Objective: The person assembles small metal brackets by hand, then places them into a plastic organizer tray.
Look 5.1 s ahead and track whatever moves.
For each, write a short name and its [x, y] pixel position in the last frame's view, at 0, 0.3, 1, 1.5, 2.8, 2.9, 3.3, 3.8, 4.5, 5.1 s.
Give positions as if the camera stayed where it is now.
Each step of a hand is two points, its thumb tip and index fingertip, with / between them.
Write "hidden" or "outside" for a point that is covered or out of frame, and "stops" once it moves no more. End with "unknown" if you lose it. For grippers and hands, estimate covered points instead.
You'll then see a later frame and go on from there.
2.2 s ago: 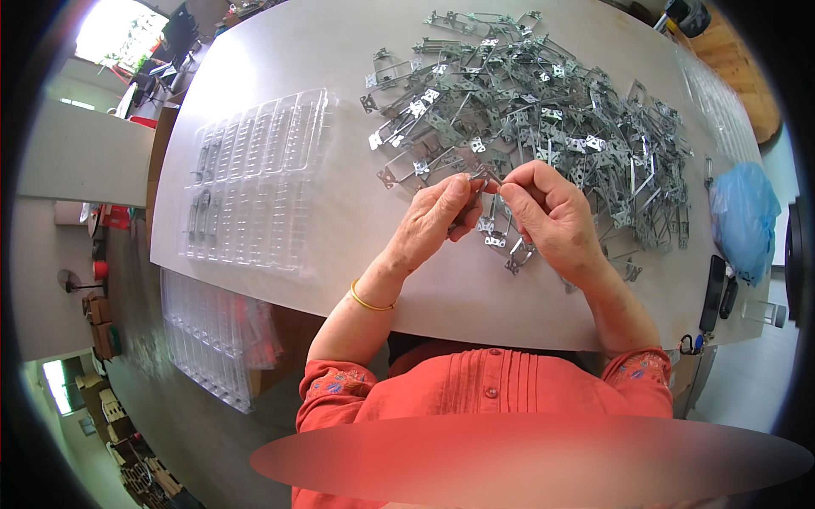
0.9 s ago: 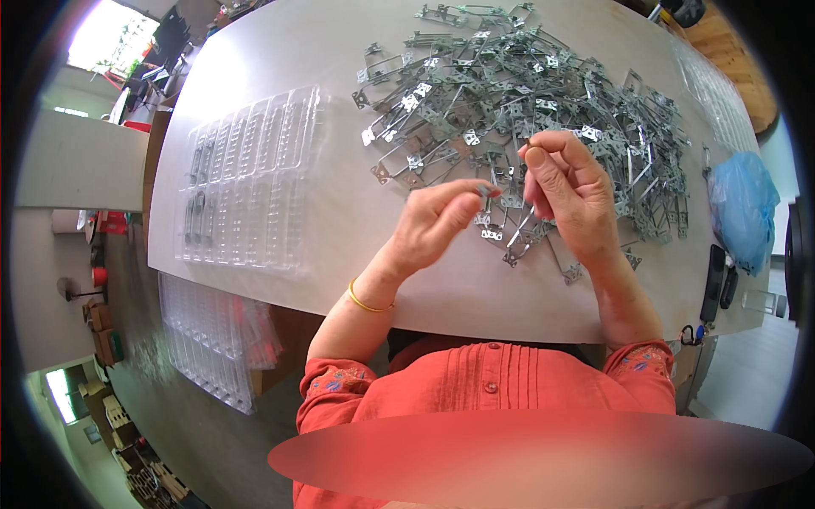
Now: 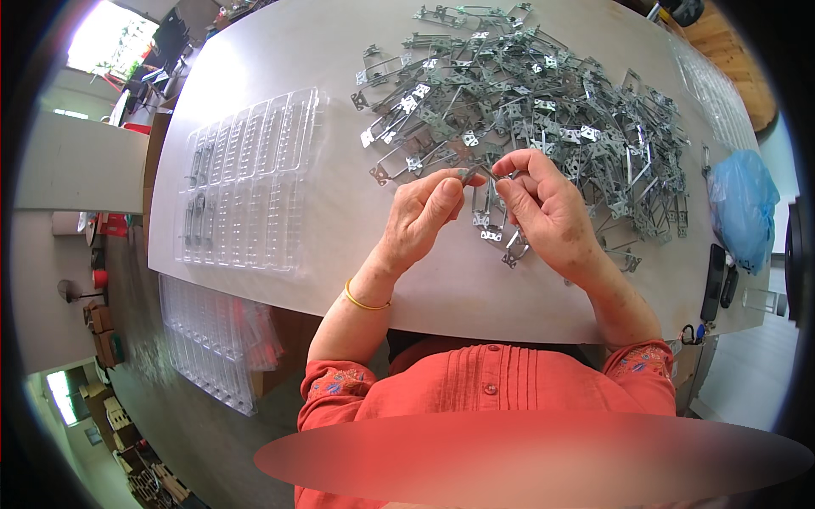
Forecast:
small metal bracket: [469, 178] [487, 191] [490, 214] [466, 181] [472, 177] [487, 173] [487, 179] [490, 192] [213, 164] [215, 152]
thin metal pin tool: [489, 174] [496, 181] [524, 146] [483, 183] [505, 171] [501, 165] [527, 148] [549, 163] [426, 322] [427, 305]
left hand: [456, 177]/[478, 182] [470, 196]/[481, 188] [484, 213]/[496, 213] [453, 174]/[478, 192] [460, 178]/[479, 181] [468, 183]/[488, 187] [440, 154]/[475, 160] [459, 197]/[464, 194] [203, 173]/[207, 173] [209, 164]/[210, 165]
right hand: [504, 184]/[500, 173] [503, 180]/[493, 176] [524, 161]/[526, 165] [497, 197]/[492, 196] [511, 180]/[507, 183] [513, 174]/[505, 174] [535, 164]/[526, 155] [552, 174]/[546, 170] [438, 322]/[436, 318] [435, 309]/[437, 305]

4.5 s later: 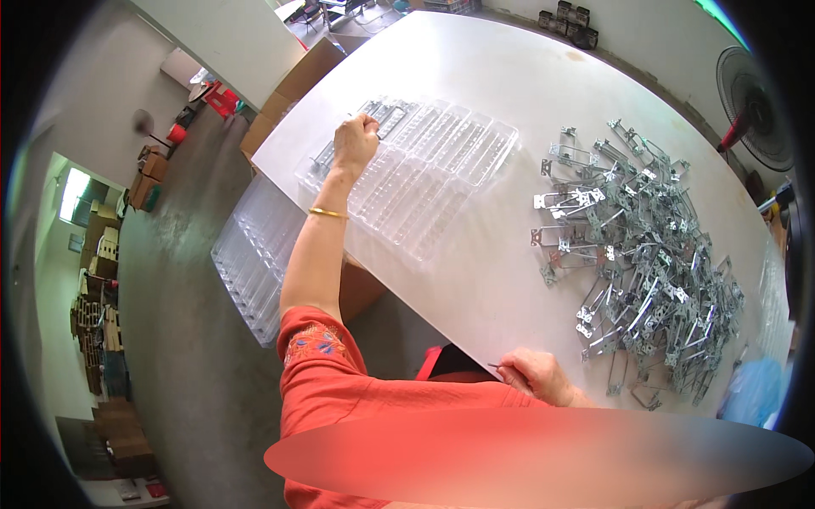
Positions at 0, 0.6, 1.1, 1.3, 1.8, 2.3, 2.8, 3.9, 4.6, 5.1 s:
small metal bracket: hidden hidden hidden hidden [568, 244] [594, 269] [585, 275] [591, 295] [596, 302] [582, 308]
thin metal pin tool: [494, 366] [501, 354] [491, 353] [488, 355] [489, 364] [488, 362] [491, 362] [612, 300] stops
left hand: [373, 123]/[375, 125] [373, 117]/[372, 118] [393, 113]/[388, 113] [454, 152]/[454, 147] [573, 241]/[574, 231] [601, 265]/[598, 269] [589, 250]/[585, 269] [599, 282]/[609, 276] [588, 313]/[598, 290] [577, 321]/[591, 299]
right hand: [503, 371]/[505, 367] [506, 360]/[509, 357] [499, 359]/[503, 353] [499, 363]/[503, 359] [500, 374]/[501, 369] [500, 373]/[499, 366] [501, 372]/[502, 366] [612, 315]/[613, 317] [608, 313]/[609, 298] [606, 316]/[613, 309]

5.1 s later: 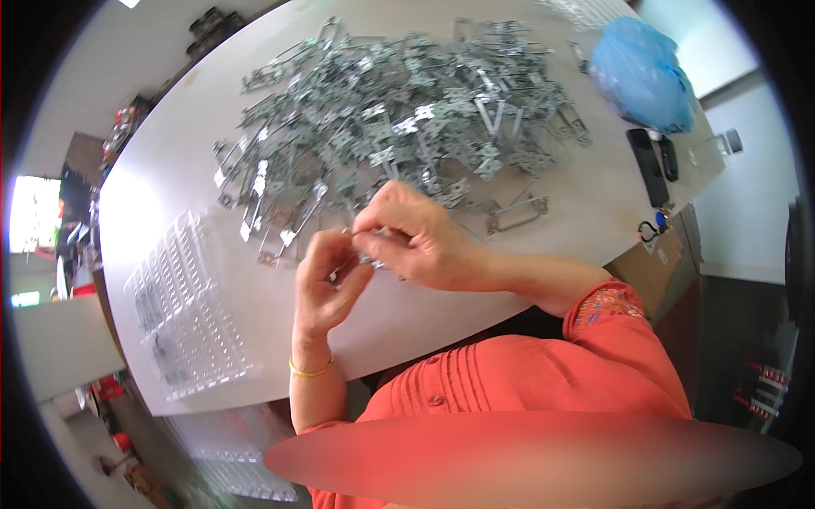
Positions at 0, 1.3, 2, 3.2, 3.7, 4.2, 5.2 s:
small metal bracket: [357, 255] [353, 242] [342, 253] [334, 241] [299, 232] [323, 252] [333, 243]
thin metal pin tool: [349, 233] [363, 225] hidden [355, 206] [357, 218] [320, 224] [330, 225]
left hand: [367, 266]/[353, 238] [345, 256]/[345, 233] [338, 250]/[345, 226] [277, 234]/[327, 195] [314, 251]/[310, 198] [305, 243]/[333, 218] [347, 247]/[347, 233]
right hand: [364, 246]/[362, 233] [371, 217]/[364, 220] [385, 202]/[388, 211] [367, 214]/[360, 208] [364, 211]/[364, 215] [340, 228]/[337, 223] [345, 223]/[338, 216]

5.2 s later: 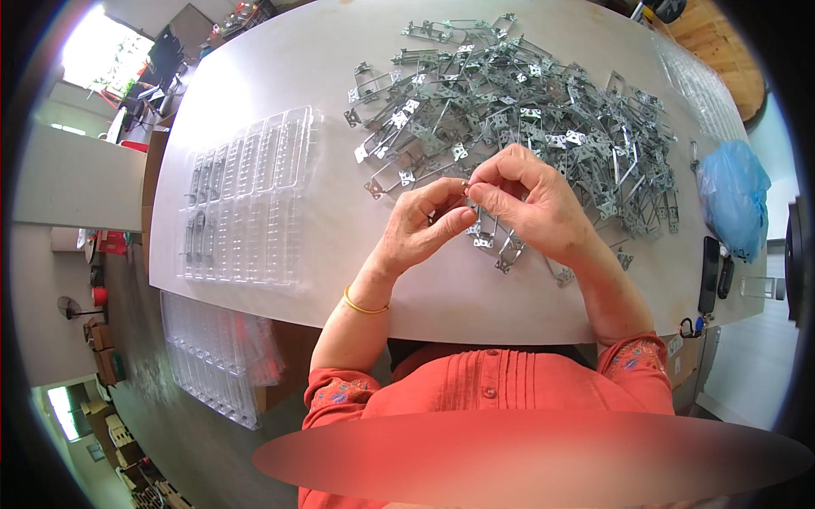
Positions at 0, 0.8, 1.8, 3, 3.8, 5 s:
small metal bracket: [456, 204] [437, 202] [475, 217] [465, 187] [441, 179] [210, 233]
thin metal pin tool: [466, 186] [464, 173] [481, 192] [482, 188] [501, 149] [408, 326]
left hand: [472, 212]/[469, 202] [429, 180]/[462, 180] [474, 228]/[480, 218] [466, 204]/[459, 178] [423, 161]/[430, 148] [211, 242]/[212, 242]
right hand: [483, 190]/[477, 182] [487, 180]/[480, 176] [485, 181]/[494, 186] [492, 188]/[493, 196] [510, 156]/[509, 162] [420, 320]/[419, 315]

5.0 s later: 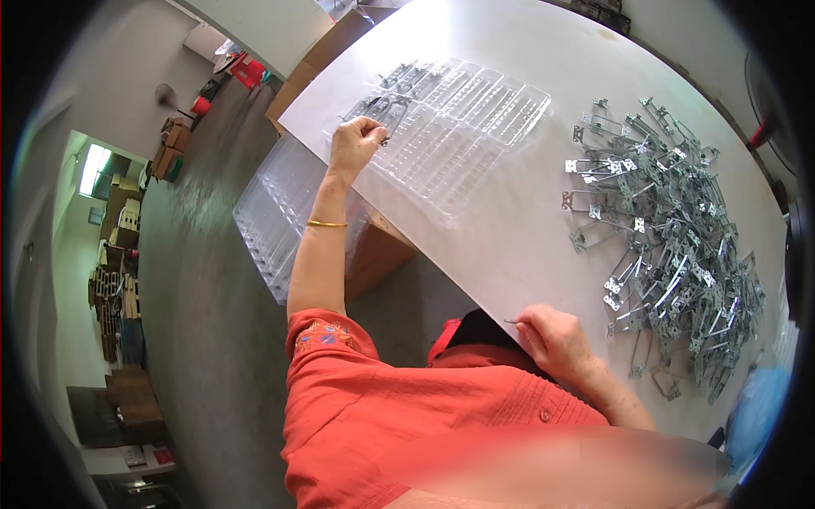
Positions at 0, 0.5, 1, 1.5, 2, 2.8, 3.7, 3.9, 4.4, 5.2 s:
small metal bracket: [591, 165] [591, 165] [591, 165] [591, 165] [598, 167] [603, 127] [606, 209] [590, 157] [594, 171] [613, 249]
thin metal pin tool: [511, 322] [512, 318] [509, 322] [501, 327] [487, 330] hidden [572, 307] [629, 325] [633, 335] [669, 295]
left hand: [382, 129]/[382, 129] [384, 135]/[380, 132] [383, 129]/[378, 127] [521, 184]/[521, 179] [601, 171]/[602, 157] [601, 132]/[596, 135] [618, 207]/[627, 195] [590, 174]/[589, 157] [589, 191]/[575, 181] [628, 249]/[629, 229]
right hand: [522, 324]/[526, 319] [521, 323]/[523, 318] [520, 327]/[523, 324] [510, 333]/[519, 331] [498, 341]/[506, 336] [476, 324]/[475, 308] [577, 317]/[585, 308] [627, 335]/[635, 330] [641, 344]/[644, 339] [666, 306]/[673, 303]

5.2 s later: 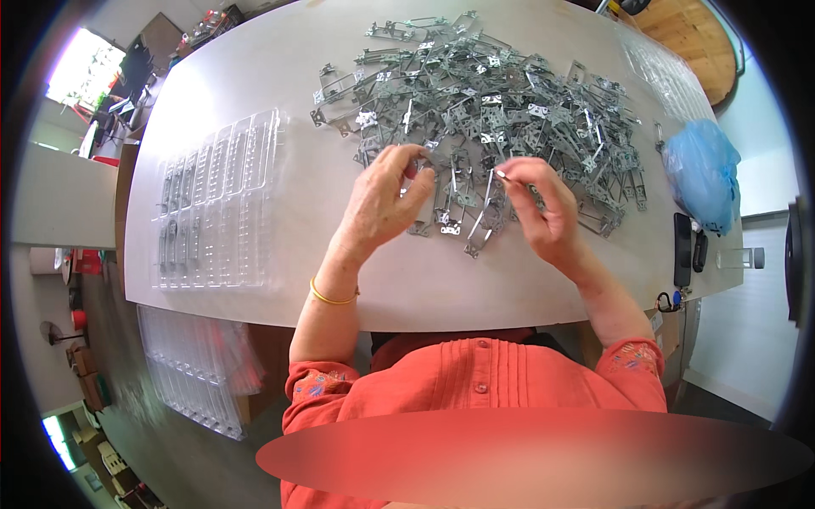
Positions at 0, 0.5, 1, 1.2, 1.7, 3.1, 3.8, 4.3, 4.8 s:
small metal bracket: [415, 185] [437, 179] [446, 182] [445, 202] [444, 177] [447, 168] [447, 168] [456, 182] [449, 186]
thin metal pin tool: [502, 176] [449, 160] [463, 180] [465, 185] [467, 165] [466, 164] [463, 170] [467, 167] [500, 146]
left hand: [428, 172]/[418, 153] [428, 168]/[439, 162] [434, 167]/[441, 171] [442, 173]/[450, 189] [438, 167]/[435, 180] [426, 165]/[428, 177] [436, 172]/[429, 181] [448, 194]/[428, 197] [451, 198]/[445, 204]
right hand: [508, 187]/[511, 180] [459, 167]/[458, 162] [474, 180]/[476, 172] [473, 186]/[474, 178] [476, 178]/[479, 170] [478, 172]/[475, 167] [471, 177]/[467, 170] [483, 165]/[463, 175] [503, 153]/[499, 161]

